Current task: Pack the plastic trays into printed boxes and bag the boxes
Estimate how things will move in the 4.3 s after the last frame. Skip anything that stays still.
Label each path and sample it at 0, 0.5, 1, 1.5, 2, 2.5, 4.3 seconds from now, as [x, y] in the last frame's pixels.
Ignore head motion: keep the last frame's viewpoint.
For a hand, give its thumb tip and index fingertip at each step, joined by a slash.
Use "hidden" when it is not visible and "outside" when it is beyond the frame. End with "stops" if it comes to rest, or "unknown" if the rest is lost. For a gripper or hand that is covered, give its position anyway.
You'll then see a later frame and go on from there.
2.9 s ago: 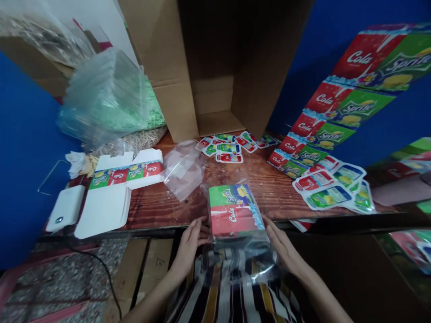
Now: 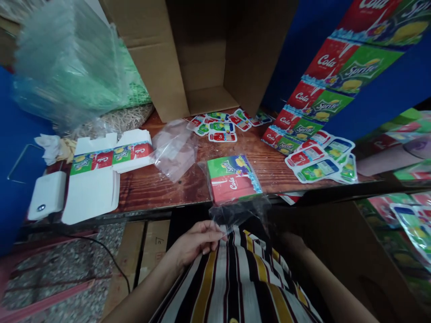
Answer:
red and green Cola/Sprite box: [232, 179] [232, 179] [232, 179] [232, 179] [233, 179] [237, 173] [224, 151]
clear plastic bag: [237, 205] [237, 204] [236, 204] [239, 206] [236, 204] [238, 184] [223, 154]
left hand: [224, 236]/[218, 236] [221, 232]/[219, 236] [219, 228]/[213, 233] [218, 228]/[219, 230] [217, 217]/[212, 221] [210, 193]/[210, 198] [210, 157]/[204, 150]

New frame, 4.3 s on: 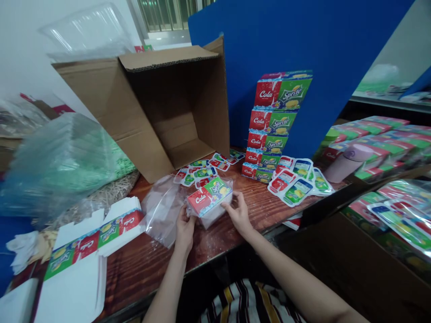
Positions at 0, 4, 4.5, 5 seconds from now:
left hand: [198, 210]/[192, 203] [225, 232]/[227, 223] [184, 200]/[188, 196] [260, 130]/[259, 125]

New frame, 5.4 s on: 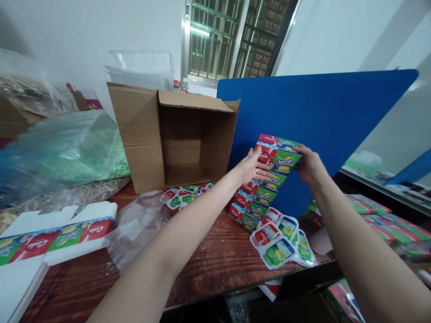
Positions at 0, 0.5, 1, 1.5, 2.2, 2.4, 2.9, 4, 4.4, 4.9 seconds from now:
red and green Cola/Sprite box: [277, 154] [270, 159] [200, 245] [188, 248] [188, 248] [188, 248] [188, 248] [188, 248] [188, 248] [191, 246]
clear plastic bag: [137, 229] [137, 229] [137, 229] [137, 229] [127, 238] [133, 229] [158, 210] [175, 214] [189, 227] [188, 247]
left hand: [260, 146]/[255, 151] [236, 154]/[246, 158] [178, 273]/[180, 238] [139, 248]/[139, 244] [138, 219]/[134, 224] [148, 214]/[143, 203] [142, 217]/[146, 215] [163, 205]/[155, 197] [171, 223]/[170, 214] [163, 250]/[169, 237]
right hand: [293, 146]/[294, 145] [283, 182]/[304, 158] [205, 266]/[222, 237] [207, 259]/[224, 236] [152, 231]/[156, 198] [151, 207]/[150, 208] [168, 197]/[171, 203] [196, 207]/[195, 206] [206, 225]/[203, 223] [210, 272]/[199, 267]

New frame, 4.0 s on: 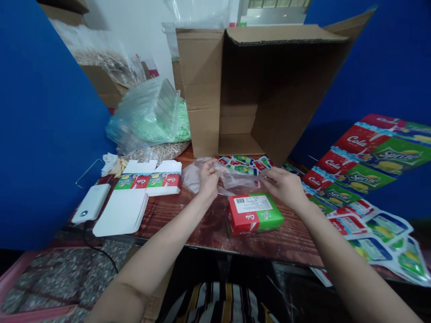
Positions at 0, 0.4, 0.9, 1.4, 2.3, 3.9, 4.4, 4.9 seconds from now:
clear plastic bag: [237, 180] [252, 196] [254, 214] [252, 218] [252, 216] [247, 211] stops
left hand: [226, 170]/[217, 162] [234, 188]/[230, 179] [228, 209]/[233, 200] [223, 231]/[230, 228] [219, 229]/[225, 224] [250, 237]/[234, 211] [252, 235]/[228, 205] [251, 241]/[223, 201]
right hand: [261, 177]/[259, 176] [274, 197]/[269, 195] [279, 243]/[265, 234] [276, 245]/[263, 236] [277, 248]/[260, 237] [275, 221]/[262, 210] unknown

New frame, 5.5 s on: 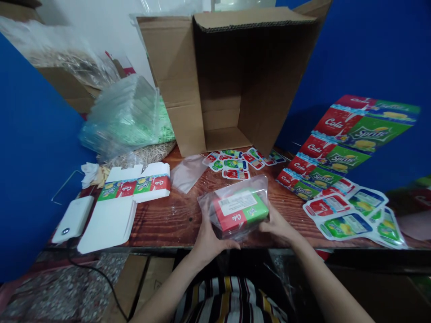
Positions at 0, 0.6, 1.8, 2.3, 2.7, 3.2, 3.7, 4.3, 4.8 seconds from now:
red and green Cola/Sprite box: [240, 211] [235, 208] [238, 230] [236, 225] [238, 226] [239, 226] [238, 228] [241, 230] [238, 225]
clear plastic bag: [235, 210] [235, 210] [238, 266] [237, 263] [239, 264] [240, 263] [240, 264] [245, 270] [242, 261]
left hand: [240, 244]/[217, 205] [235, 228]/[221, 207] [213, 258]/[208, 269] [207, 252]/[209, 251] [209, 252]/[212, 249] [210, 252]/[210, 245] [211, 256]/[212, 250] [210, 253]/[209, 257] [216, 255]/[215, 259]
right hand: [255, 227]/[245, 206] [243, 219]/[239, 208] [267, 269]/[264, 268] [263, 261]/[261, 253] [264, 261]/[264, 257] [259, 267]/[266, 252] [261, 267]/[274, 253] [274, 270]/[274, 267] [268, 261]/[264, 264]

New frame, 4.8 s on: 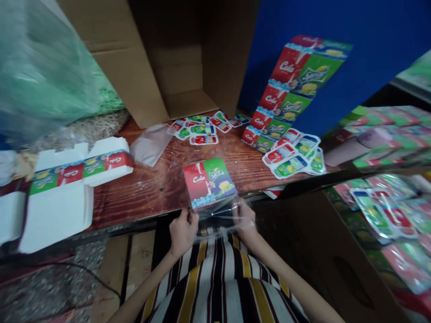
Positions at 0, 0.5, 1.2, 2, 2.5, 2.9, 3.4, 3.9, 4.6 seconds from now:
red and green Cola/Sprite box: [209, 183] [208, 181] [221, 180] stops
clear plastic bag: [215, 211] [216, 206] [222, 202] [230, 213] [227, 212] [228, 213] [226, 207] stops
left hand: [193, 213]/[193, 216] [200, 214]/[200, 218] [198, 203]/[201, 209] [198, 214]/[209, 231] [208, 250]/[203, 246] [211, 247]/[207, 245] [210, 240]/[203, 241] [211, 232]/[209, 238] [208, 227]/[209, 231]
right hand: [236, 204]/[233, 208] [242, 189]/[235, 191] [248, 195]/[244, 200] [231, 222]/[234, 228] [210, 256]/[211, 248] [210, 254]/[212, 255] [259, 234]/[269, 239] [262, 224]/[266, 231] [261, 215]/[265, 224]

